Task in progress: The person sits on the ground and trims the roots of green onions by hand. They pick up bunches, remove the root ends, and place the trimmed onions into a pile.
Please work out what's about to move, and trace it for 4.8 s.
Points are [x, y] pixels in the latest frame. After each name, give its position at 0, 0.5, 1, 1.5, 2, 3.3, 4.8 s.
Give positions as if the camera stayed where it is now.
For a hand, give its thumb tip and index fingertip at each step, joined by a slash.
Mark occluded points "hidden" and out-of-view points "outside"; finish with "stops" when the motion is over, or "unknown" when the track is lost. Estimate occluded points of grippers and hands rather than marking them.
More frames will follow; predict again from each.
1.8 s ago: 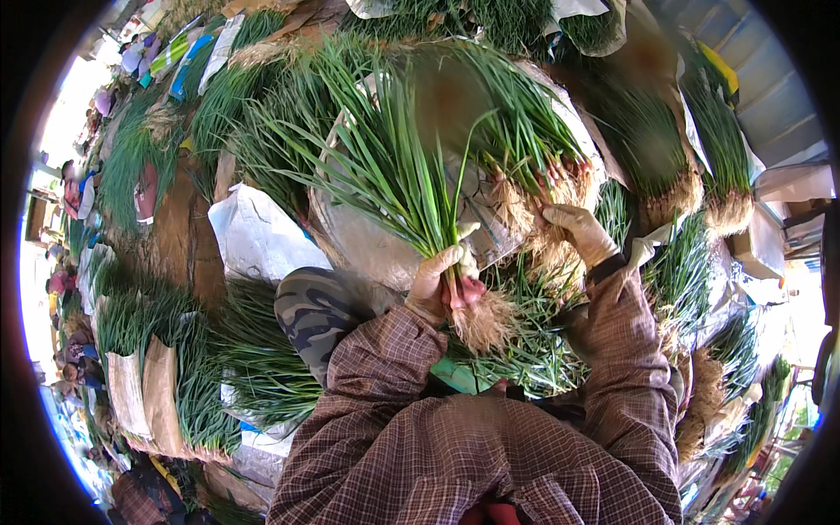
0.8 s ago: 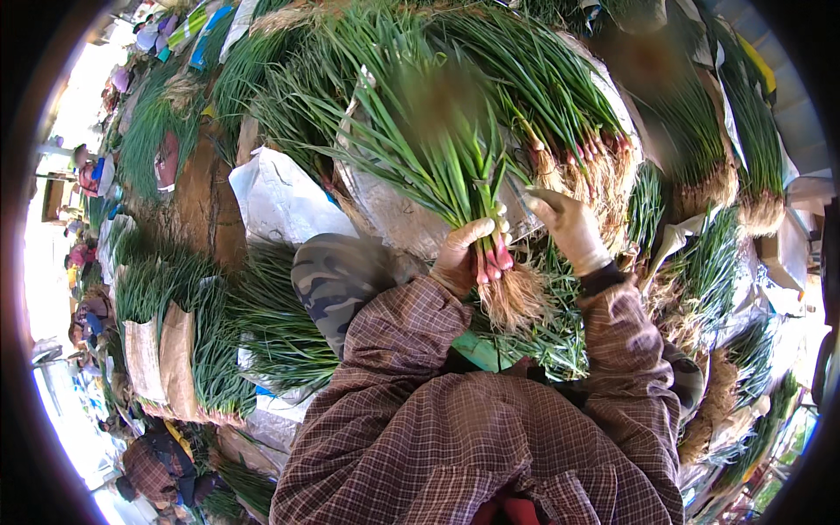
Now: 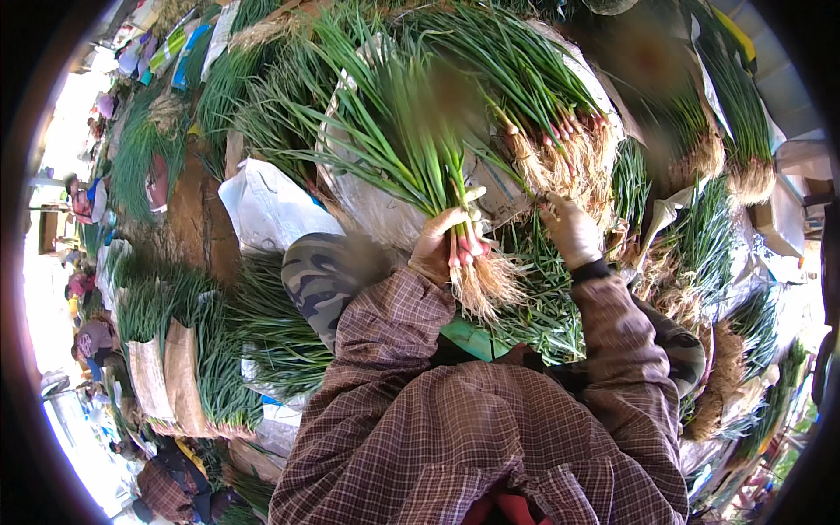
bunch of green onions: [436, 177] [462, 194] [454, 196] [460, 195] [462, 183] [444, 173] [461, 178]
left hand: [462, 207]/[481, 194] [491, 229]/[508, 222] [485, 228]/[497, 233] [502, 243]/[505, 250] [482, 216]/[498, 217] [469, 203]/[492, 200] [512, 244]/[514, 243]
right hand: [546, 214]/[553, 204] [527, 234]/[529, 232] [560, 246]/[557, 245] [536, 223]/[537, 222] [509, 266]/[497, 248] [513, 186]/[511, 156] [491, 179]/[502, 170]

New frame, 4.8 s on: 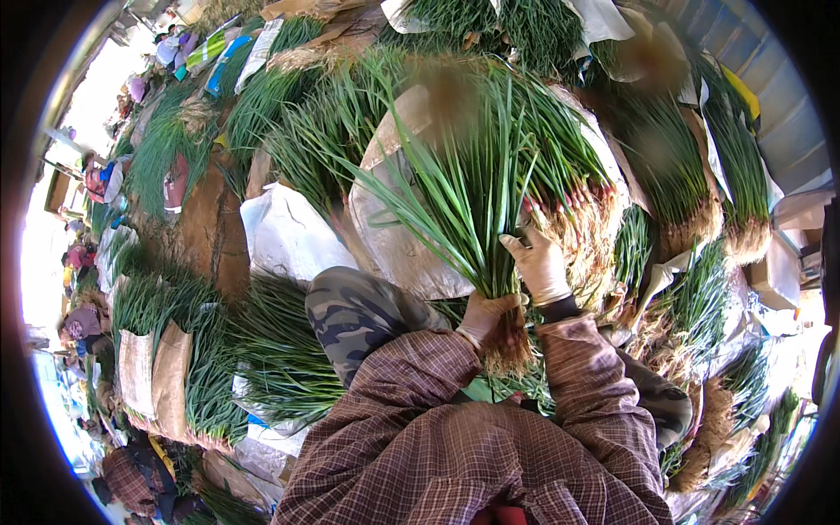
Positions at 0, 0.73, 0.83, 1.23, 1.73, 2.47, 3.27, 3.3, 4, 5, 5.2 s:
bunch of green onions: [480, 236] [463, 232] [456, 231] [456, 229] [468, 237] [493, 249] [503, 284] [512, 290] [554, 322] [209, 282] [280, 322]
left hand: [520, 301]/[521, 300] [483, 276]/[496, 276] [479, 273]/[495, 271] [477, 272]/[492, 272] [493, 269]/[505, 258] [512, 305]/[513, 297] [524, 359]/[544, 371] [524, 363]/[549, 374] [552, 316]/[567, 294] [204, 295]/[194, 256] [292, 319]/[307, 294]
right hand: [507, 240]/[518, 232] [597, 306]/[591, 308] [569, 318]/[568, 316] [530, 207]/[532, 206] [524, 293]/[524, 279] [543, 290]/[532, 302] [517, 339]/[503, 338] [524, 344]/[510, 342] [662, 360]/[635, 331] [593, 323]/[587, 334] [590, 337]/[586, 345]

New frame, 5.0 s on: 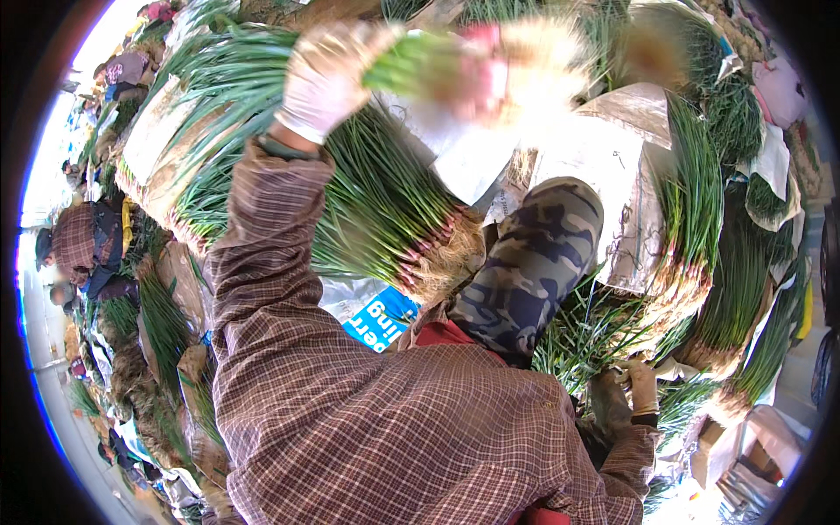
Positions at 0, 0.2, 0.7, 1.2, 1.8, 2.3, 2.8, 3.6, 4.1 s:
bunch of green onions: [374, 63] [381, 160] [388, 208] hidden hidden hidden hidden hidden hidden
bunch of green onions: hidden hidden hidden hidden [667, 216] [642, 257] [643, 280] [695, 240] [647, 253]
left hand: [351, 72]/[387, 25] [394, 165]/[432, 153] [405, 234]/[438, 200] [524, 147]/[531, 123] [640, 269]/[645, 268] [631, 272]/[636, 276] [622, 304]/[622, 316] [671, 277]/[676, 285] [642, 276]/[648, 283]
right hand: [633, 363]/[621, 367] [617, 371]/[609, 374] [591, 373]/[589, 359] [606, 299]/[605, 295] [662, 249]/[662, 251] [615, 303]/[625, 299] [641, 288]/[628, 278] [671, 291]/[677, 288] [630, 308]/[625, 307]

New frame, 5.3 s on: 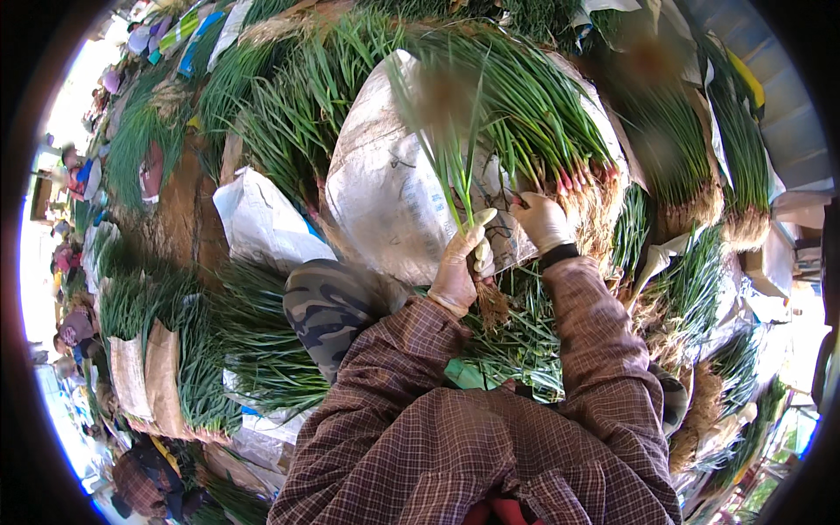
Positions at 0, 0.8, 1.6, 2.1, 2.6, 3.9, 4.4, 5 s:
bunch of green onions: [463, 197] [484, 227] [497, 240] [483, 235] [456, 223] [476, 212] [487, 224] [479, 227]
left hand: [474, 226]/[494, 218] [497, 255]/[501, 252] [500, 264]/[516, 265] [495, 264]/[507, 266] [466, 235]/[477, 236] [487, 230]/[500, 225] [495, 248]/[506, 261] [498, 256]/[510, 248]
right hand: [513, 204]/[523, 204] [500, 285]/[512, 280] [517, 238]/[509, 244] [535, 302]/[533, 291] [607, 355]/[580, 353] [521, 271]/[511, 248] [497, 238]/[495, 240] [538, 240]/[549, 229]

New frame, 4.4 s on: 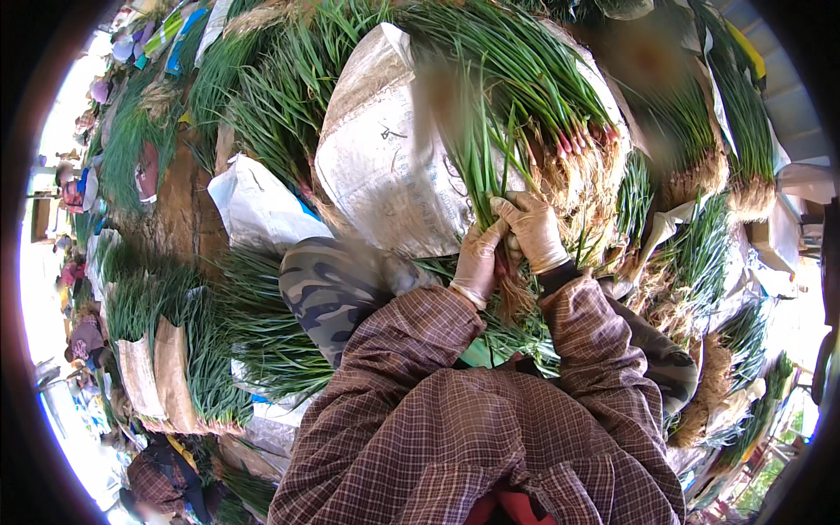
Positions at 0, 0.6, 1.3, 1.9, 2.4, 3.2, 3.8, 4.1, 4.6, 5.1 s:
bunch of green onions: [487, 190] [479, 194] [496, 205] [479, 194] [464, 178] [483, 190] [491, 203] [498, 204] [486, 192] [466, 160]
left hand: [496, 214]/[508, 228] [499, 223]/[512, 215] [512, 232]/[520, 236] [494, 216]/[506, 218] [479, 198]/[491, 207] [499, 210]/[513, 210] [508, 226]/[517, 235] [512, 229]/[527, 233] [495, 216]/[483, 236] [494, 190]/[510, 184]
right hand: [498, 205]/[496, 207] [541, 207]/[552, 196] [537, 234]/[535, 230] [532, 276]/[532, 244] [572, 288]/[575, 274] [532, 225]/[536, 229] [515, 208]/[514, 210] [527, 207]/[514, 212] [560, 263]/[553, 260] [543, 165]/[544, 158]

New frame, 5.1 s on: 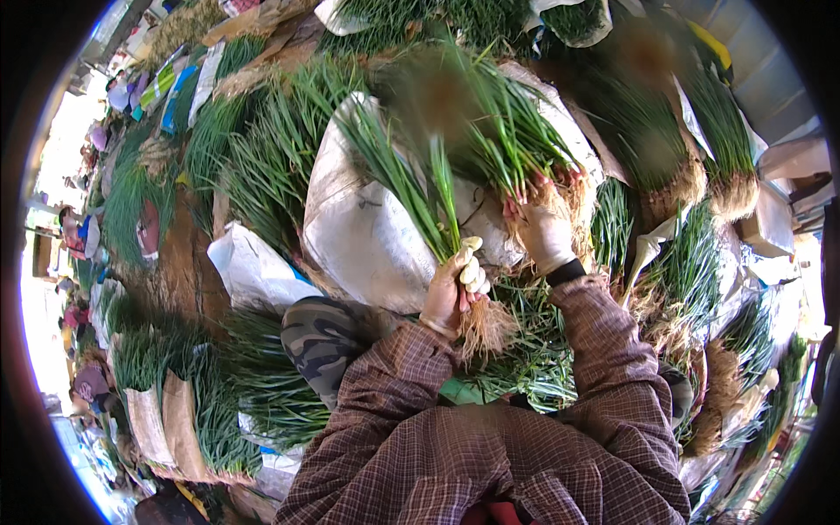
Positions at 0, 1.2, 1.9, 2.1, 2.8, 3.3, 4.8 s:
bunch of green onions: [437, 223] [449, 236] [434, 219] [440, 227] [468, 238] [474, 245] [446, 230]
thin single green onion: hidden hidden hidden hidden [552, 220] [573, 227] [675, 307]
left hand: [464, 248]/[480, 240] [488, 262]/[498, 266] [446, 245]/[464, 239] [450, 248]/[469, 245] [493, 265]/[506, 262] [510, 269]/[513, 270] [463, 263]/[466, 266]
right hand: [517, 214]/[518, 206] [566, 268]/[551, 276] [535, 237]/[521, 219] [561, 274]/[551, 275] [557, 257]/[562, 248] [596, 261]/[584, 266] [651, 326]/[652, 333]

